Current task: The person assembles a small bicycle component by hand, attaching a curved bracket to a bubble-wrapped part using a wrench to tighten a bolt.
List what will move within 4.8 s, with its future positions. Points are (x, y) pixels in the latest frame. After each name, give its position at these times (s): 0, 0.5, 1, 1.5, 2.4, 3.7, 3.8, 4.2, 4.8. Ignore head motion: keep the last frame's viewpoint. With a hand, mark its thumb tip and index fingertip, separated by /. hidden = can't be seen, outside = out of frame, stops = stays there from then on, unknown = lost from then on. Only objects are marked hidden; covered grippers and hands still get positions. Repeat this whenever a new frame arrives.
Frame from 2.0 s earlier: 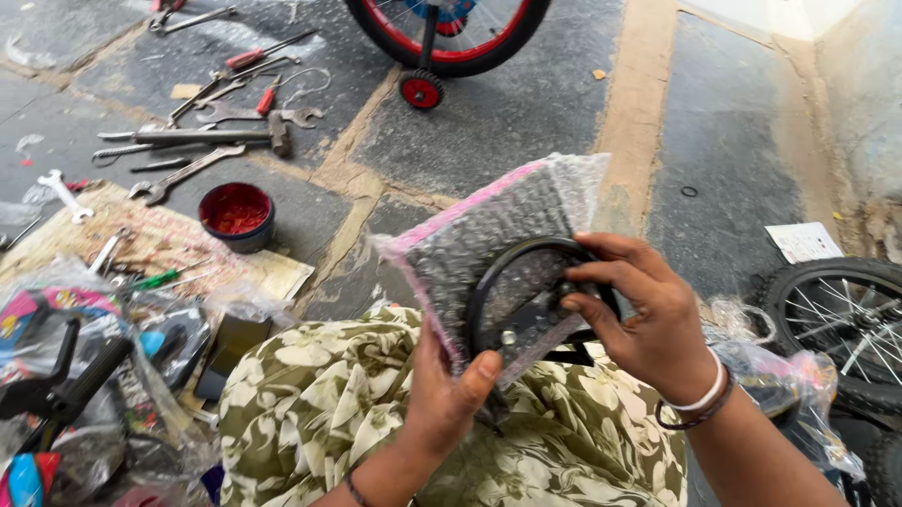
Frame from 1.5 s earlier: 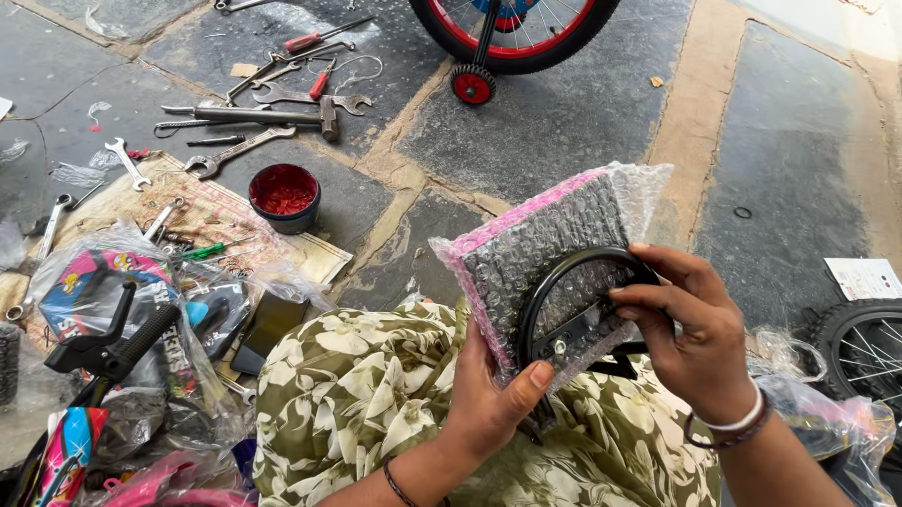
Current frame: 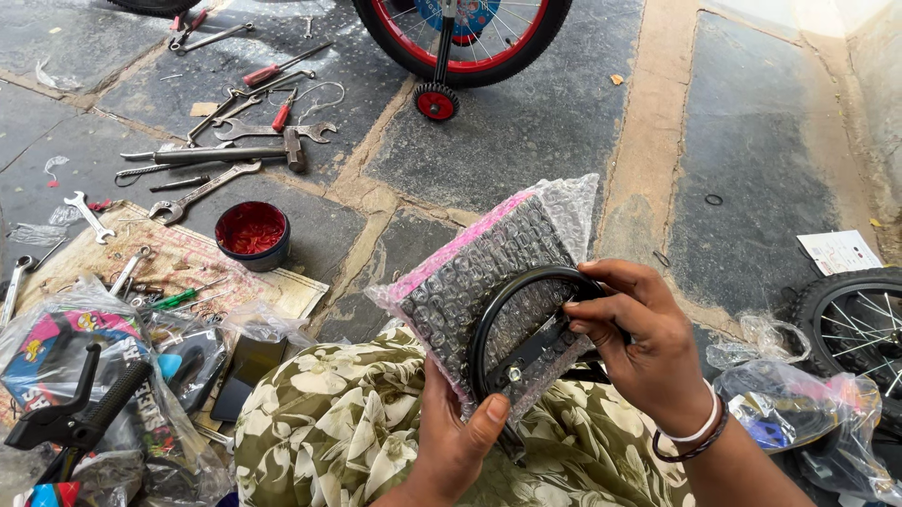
bubble-wrapped bicycle seat with black curved frame: (500, 310) (490, 299) (491, 292) (481, 289) (473, 291) (434, 296) (420, 295) (391, 298) (379, 309)
left hand: (500, 396)/(459, 327) (489, 373)/(455, 313) (495, 368)/(460, 312) (489, 370)/(449, 311) (477, 374)/(440, 326) (397, 337)/(395, 314) (358, 330)/(376, 304) (293, 286)/(329, 267) (272, 307)/(306, 282)
right hand: (572, 322)/(572, 307) (552, 312)/(558, 287) (555, 300)/(563, 286) (546, 300)/(559, 285) (541, 300)/(544, 287) (557, 307)/(562, 250) (544, 329)/(537, 267) (496, 348)/(483, 281) (496, 305)/(495, 298)

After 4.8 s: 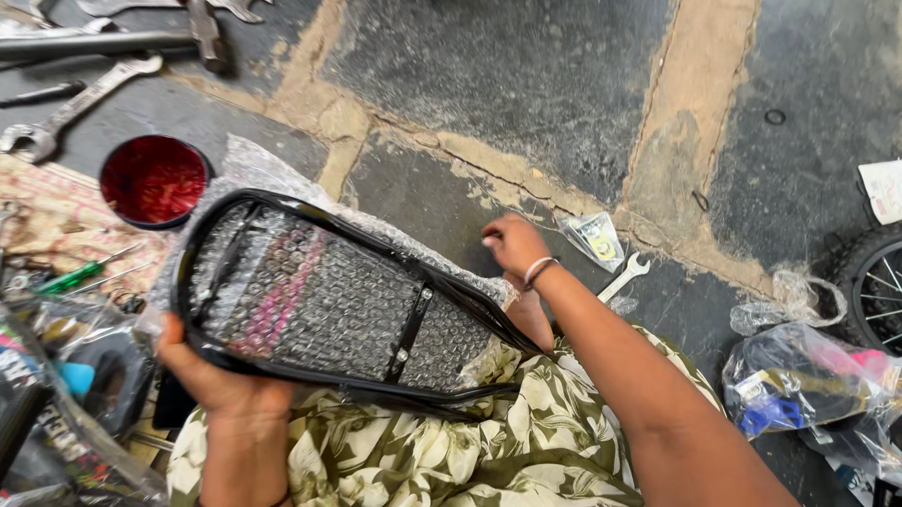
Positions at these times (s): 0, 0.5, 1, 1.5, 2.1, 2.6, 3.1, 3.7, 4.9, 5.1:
bubble-wrapped bicycle seat with black curved frame: (331, 296) (323, 291) (329, 292) (341, 287) (391, 288) (450, 344) (482, 368) (513, 362) (532, 317) (529, 312)
small silver open-ended wrench: hidden (474, 281) (484, 241) (512, 245) (652, 476) (535, 455) (564, 498) (572, 462) (575, 390) (565, 383)
left hand: (165, 318)/(218, 265) (166, 311)/(228, 264) (172, 316)/(229, 266) (183, 313)/(251, 260) (311, 369)/(339, 310) (437, 483)/(417, 372) outside/(431, 371) outside/(454, 346) (467, 371)/(477, 290) (466, 368)/(477, 290)
right hand: (487, 248)/(486, 237) (476, 280)/(480, 273) (499, 256)/(494, 233) (512, 225)/(513, 221) (738, 437)/(674, 428) (572, 454)/(548, 433) (620, 490)/(562, 474) (612, 440)/(566, 451) (657, 362)/(529, 399) (645, 354)/(507, 385)

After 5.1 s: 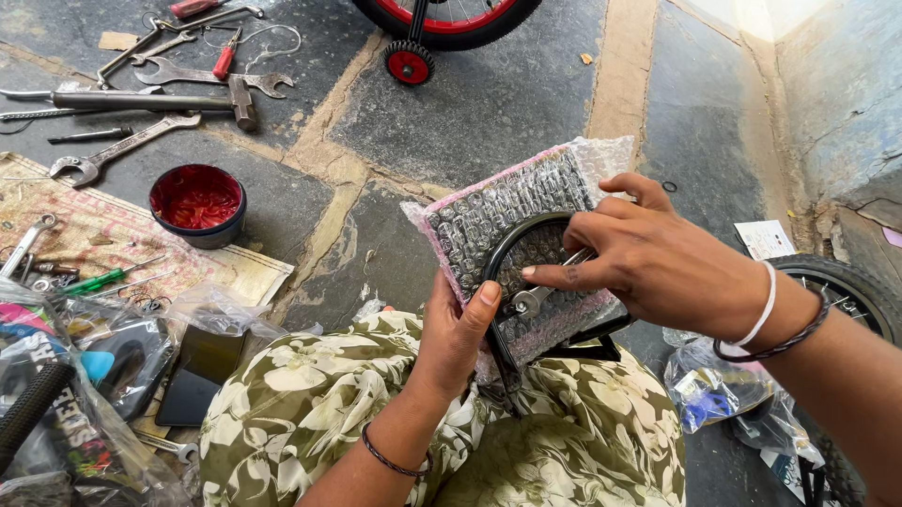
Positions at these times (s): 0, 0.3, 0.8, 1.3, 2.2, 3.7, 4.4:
bubble-wrapped bicycle seat with black curved frame: (524, 256) (526, 259) (515, 251) (529, 259) (531, 265) (547, 248) (537, 261)
small silver open-ended wrench: (557, 279) (561, 278) (540, 307) (590, 303) (554, 285) hidden hidden
left hand: (487, 287)/(483, 256) (491, 291)/(482, 255) (476, 281)/(471, 251) (483, 283)/(477, 260) (487, 291)/(480, 258) (388, 304)/(377, 263) (214, 392)/(181, 415)
right hand: (602, 259)/(520, 283) (615, 270)/(517, 285) (582, 337)/(528, 291) (632, 309)/(592, 292) (616, 260)/(530, 276) (529, 271)/(541, 247) (374, 272)/(393, 259)

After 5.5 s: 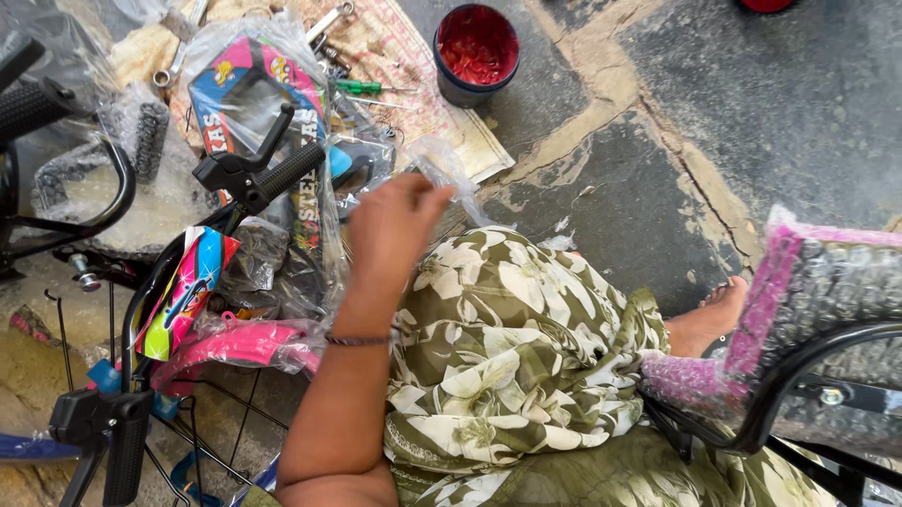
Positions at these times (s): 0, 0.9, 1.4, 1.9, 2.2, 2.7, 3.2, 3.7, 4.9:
bubble-wrapped bicycle seat with black curved frame: (825, 345) (861, 367) (819, 343) (824, 340) (810, 325) (820, 323) (818, 340) (832, 364) (820, 344)
small silver open-ended wrench: hidden outside (873, 416) (870, 384) (809, 392) (832, 448) (865, 354) (846, 341) (847, 377)
left hand: (453, 196)/(428, 196) (797, 358)/(787, 275) (766, 335)/(743, 258) (769, 335)/(749, 260) (753, 322)/(730, 250) (754, 312)/(733, 243) (760, 317)/(744, 246) (771, 330)/(760, 256) (759, 315)/(751, 249)
right hand: (686, 289)/(687, 284) outside outside outside/(864, 361) (837, 419)/(841, 402) (896, 506)/(879, 467) outside/(892, 321) outside/(836, 300) outside/(876, 370)

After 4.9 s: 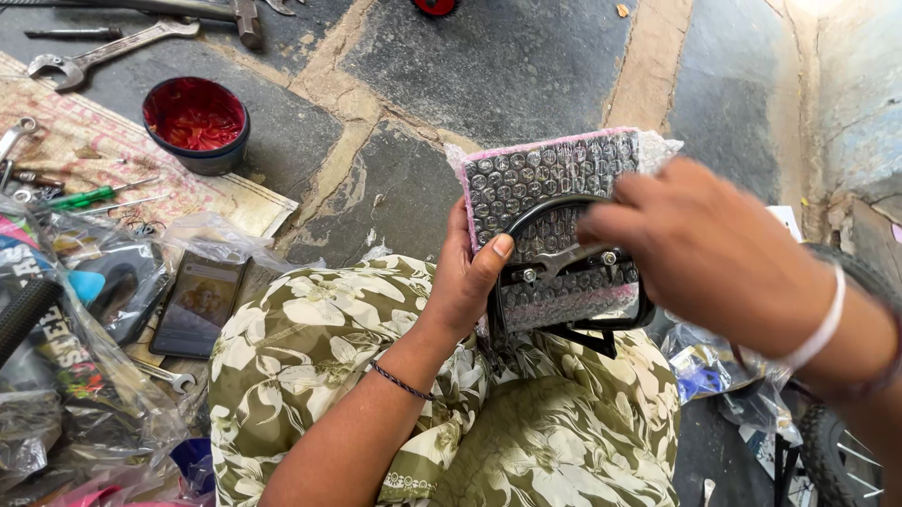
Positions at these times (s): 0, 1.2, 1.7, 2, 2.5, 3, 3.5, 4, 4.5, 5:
bubble-wrapped bicycle seat with black curved frame: (557, 237) (542, 221) (564, 235) (570, 244) (568, 249) (568, 252) (563, 236) (549, 225) (550, 228) (537, 220)
small silver open-ended wrench: (572, 255) (542, 349) (578, 252) (566, 244) (561, 235) (572, 251) (587, 329) (678, 358) (576, 277) (554, 284)
left hand: (504, 240)/(488, 187) (489, 235)/(467, 184) (510, 244)/(490, 187) (517, 248)/(496, 189) (518, 250)/(499, 193) (518, 255)/(501, 196) (507, 246)/(488, 188) (501, 237)/(473, 187) (509, 243)/(482, 190) (500, 234)/(471, 187)
right hand: (623, 241)/(584, 240) (568, 391)/(559, 314) (649, 222)/(586, 225) (591, 194)/(572, 210) (574, 198)/(557, 204) (608, 212)/(578, 222) (623, 338)/(608, 323) (697, 353)/(664, 346) (601, 280)/(581, 269) (561, 295)/(561, 288)

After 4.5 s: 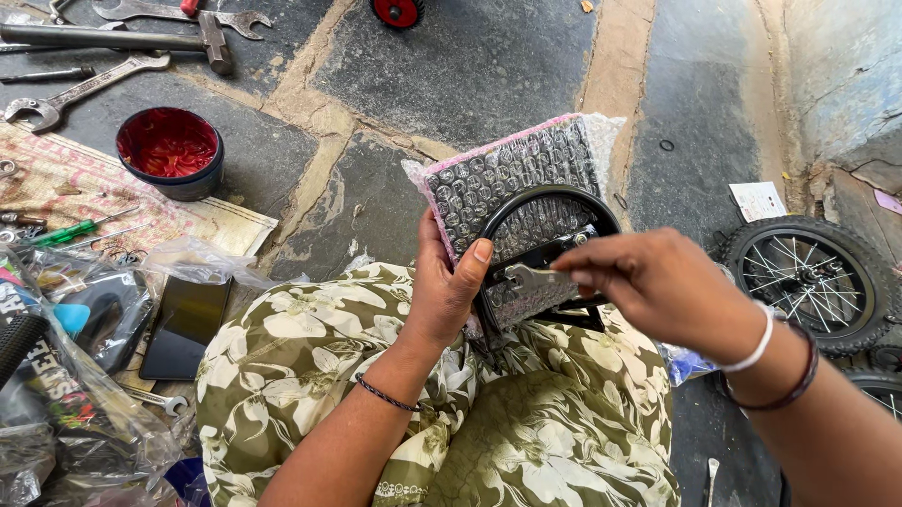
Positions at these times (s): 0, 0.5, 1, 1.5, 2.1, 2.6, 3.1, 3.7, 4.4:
small silver open-ended wrench: (550, 273) (532, 282) (593, 290) (536, 244) (529, 266) (537, 298) (529, 315) (559, 251) (529, 284)
left hand: (481, 245)/(454, 196) (472, 237)/(444, 194) (474, 239)/(447, 189) (479, 238)/(452, 188) (468, 229)/(439, 186) (482, 241)/(450, 191) (488, 246)/(452, 192) (489, 242)/(459, 189) (471, 231)/(443, 186)
right hand: (573, 274)/(554, 265) (539, 292)/(539, 286) (597, 302)/(582, 289) (570, 228)/(540, 231) (555, 280)/(538, 265) (548, 328)/(543, 290) (523, 366)/(532, 325) (587, 234)/(565, 235) (539, 303)/(543, 296)

